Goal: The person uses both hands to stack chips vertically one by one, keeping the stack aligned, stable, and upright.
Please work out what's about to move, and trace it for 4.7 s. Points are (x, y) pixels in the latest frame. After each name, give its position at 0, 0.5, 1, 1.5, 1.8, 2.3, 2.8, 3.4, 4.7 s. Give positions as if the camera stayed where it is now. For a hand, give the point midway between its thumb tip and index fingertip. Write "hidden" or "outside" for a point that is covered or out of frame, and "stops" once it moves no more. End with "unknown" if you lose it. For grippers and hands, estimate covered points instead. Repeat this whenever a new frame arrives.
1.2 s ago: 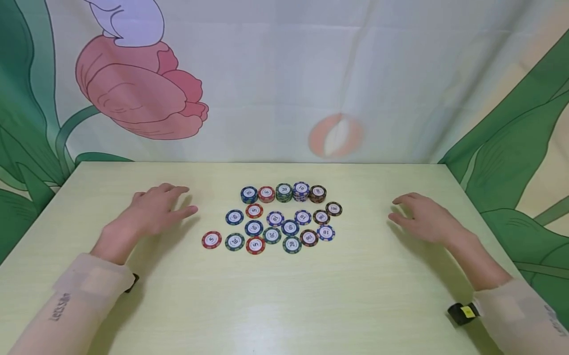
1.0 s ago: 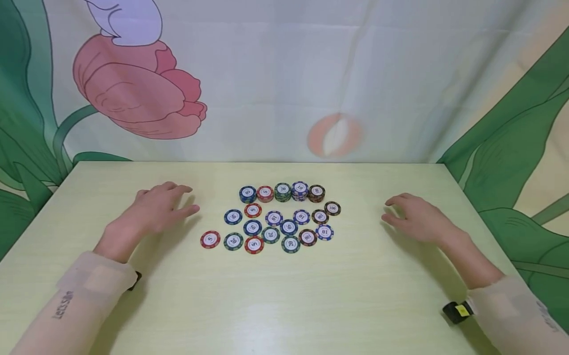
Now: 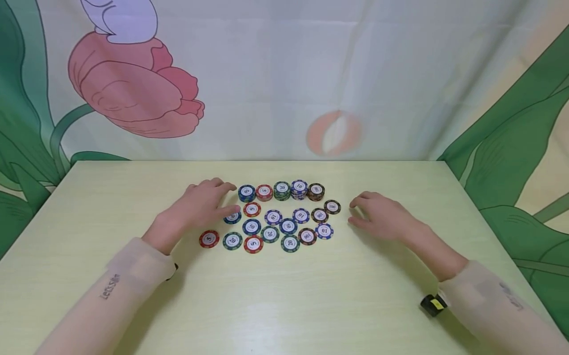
brown poker chip: (333, 206) (333, 206) (333, 206) (333, 206) (332, 206) (333, 206) (333, 206) (333, 206) (320, 190)
left hand: (236, 196) (261, 193) (280, 188) (292, 185) (296, 184) (302, 190) stops
right hand: (337, 210) (327, 208) (324, 207) (322, 204) (320, 205) (322, 206) (321, 206) (323, 206) (311, 192)

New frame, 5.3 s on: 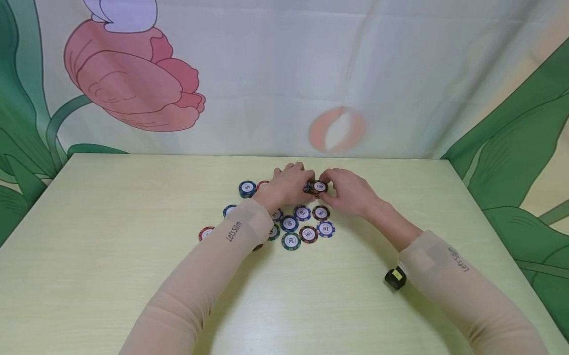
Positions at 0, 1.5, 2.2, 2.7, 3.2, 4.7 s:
purple poker chip: (325, 229) (325, 229) (326, 229) (328, 233) (324, 217) (304, 183)
left hand: (305, 189) (296, 186) (291, 187) stops
right hand: (311, 188) (313, 216) (315, 225) (318, 227) (314, 213) (296, 185)

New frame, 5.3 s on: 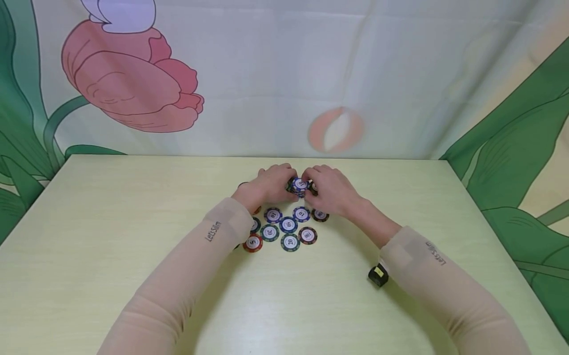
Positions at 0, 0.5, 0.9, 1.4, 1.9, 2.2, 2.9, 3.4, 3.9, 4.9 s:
brown poker chip: (320, 214) (320, 214) (320, 214) (320, 214) (320, 214) (320, 214) (321, 213) (322, 205) (322, 192) (319, 185)
left hand: (289, 188) (290, 188) (290, 187) (293, 186) (300, 187) stops
right hand: (297, 186) (298, 184) (304, 190) (313, 201) (313, 209) (313, 212) (314, 212) (315, 205) (314, 193) (310, 186)

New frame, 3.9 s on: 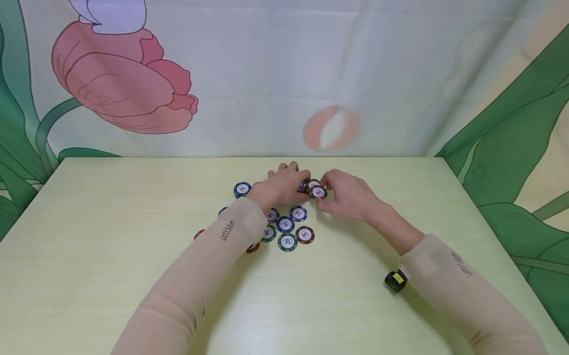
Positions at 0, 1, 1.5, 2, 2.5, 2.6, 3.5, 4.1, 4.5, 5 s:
brown poker chip: (305, 235) (305, 235) (305, 235) (305, 235) (305, 235) (305, 235) (318, 221) (322, 218) stops
right hand: (311, 193) (307, 186) (308, 187) (307, 186) (304, 219) (304, 221) (310, 213) stops

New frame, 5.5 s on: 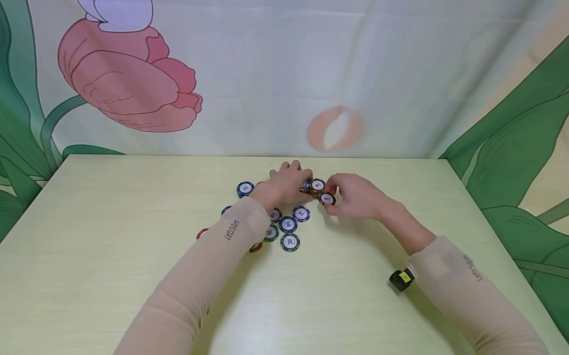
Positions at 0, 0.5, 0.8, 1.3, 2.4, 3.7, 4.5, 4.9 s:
brown poker chip: (327, 199) (323, 185) (320, 185) stops
left hand: (303, 188) (303, 189) (303, 188) (303, 189) (302, 189) (290, 187) stops
right hand: (316, 198) (312, 187) (309, 186) (308, 186) (309, 186) (294, 215) (296, 212) (299, 213)

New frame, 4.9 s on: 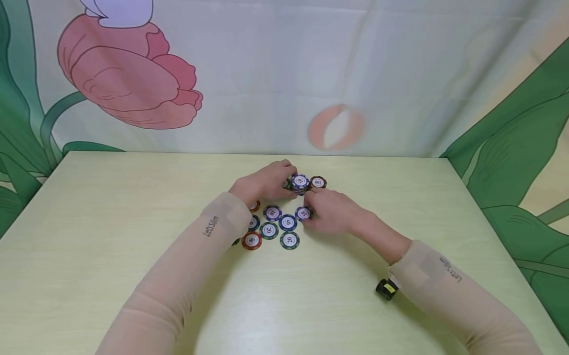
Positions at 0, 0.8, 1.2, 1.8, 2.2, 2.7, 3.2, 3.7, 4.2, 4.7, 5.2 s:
purple poker chip: (303, 213) (304, 190) (302, 183) stops
right hand: (299, 212) (299, 192) (297, 185) (294, 184) stops

